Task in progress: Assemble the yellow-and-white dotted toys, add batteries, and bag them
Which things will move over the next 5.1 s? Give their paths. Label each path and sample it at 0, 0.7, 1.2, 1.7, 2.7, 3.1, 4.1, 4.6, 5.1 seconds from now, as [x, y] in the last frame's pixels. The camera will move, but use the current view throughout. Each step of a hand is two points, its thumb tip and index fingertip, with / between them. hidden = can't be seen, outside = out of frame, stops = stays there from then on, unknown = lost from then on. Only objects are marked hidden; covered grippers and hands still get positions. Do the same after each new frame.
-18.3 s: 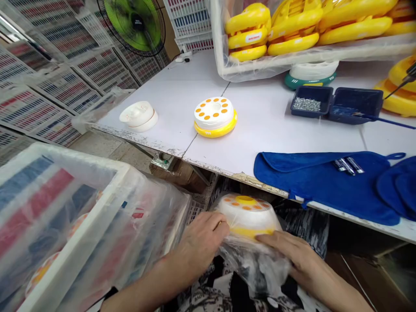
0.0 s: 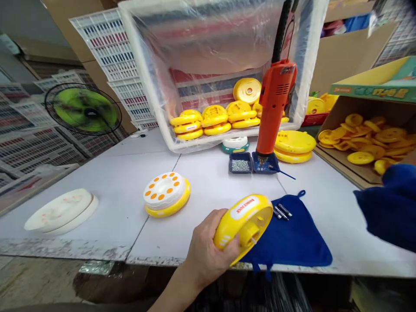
round yellow toy base: [244, 227] [231, 235] [221, 241] [221, 238] [204, 234] [209, 225] [198, 204] [214, 222] [234, 236]
blue wiping cloth: hidden [248, 258] [265, 242] [287, 240] [245, 211] [248, 245] [196, 287] [277, 254] [348, 225]

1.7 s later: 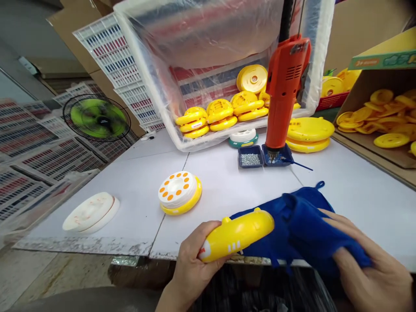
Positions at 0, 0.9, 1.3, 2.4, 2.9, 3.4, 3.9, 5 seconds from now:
round yellow toy base: [237, 234] [219, 230] [223, 221] [210, 201] [227, 217] [249, 232] [251, 234] [255, 223]
blue wiping cloth: [306, 232] [259, 206] [264, 238] [216, 280] [298, 248] [381, 216] stops
left hand: [228, 250]/[221, 226] [210, 244]/[197, 226] [200, 238]/[192, 216] [197, 214]/[186, 204] [204, 211]/[206, 205] [198, 242]/[210, 224] [232, 217]/[233, 214] [234, 208]/[238, 206]
right hand: [324, 240]/[312, 221] [257, 230]/[250, 205] [259, 223]/[255, 206] [218, 282]/[210, 253] unknown

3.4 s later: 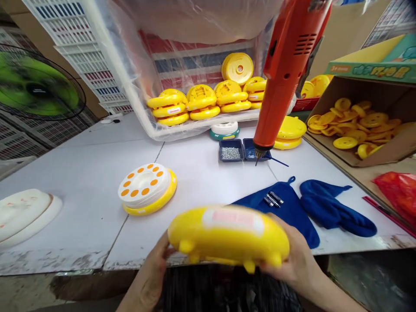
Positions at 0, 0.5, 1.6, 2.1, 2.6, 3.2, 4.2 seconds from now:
round yellow toy base: [228, 236] [228, 234] [233, 223] stops
black-and-silver AA battery: [276, 198] [276, 198] [276, 198] [274, 197] [236, 225] [230, 228] [229, 225]
left hand: [164, 256]/[183, 228] [208, 218]/[210, 212] [212, 208]/[216, 204] stops
right hand: [255, 266]/[246, 229] [280, 195]/[275, 192] [285, 187]/[284, 187] [277, 198]/[270, 191] [245, 226]/[244, 223] [240, 232]/[243, 233] [287, 205]/[280, 199]

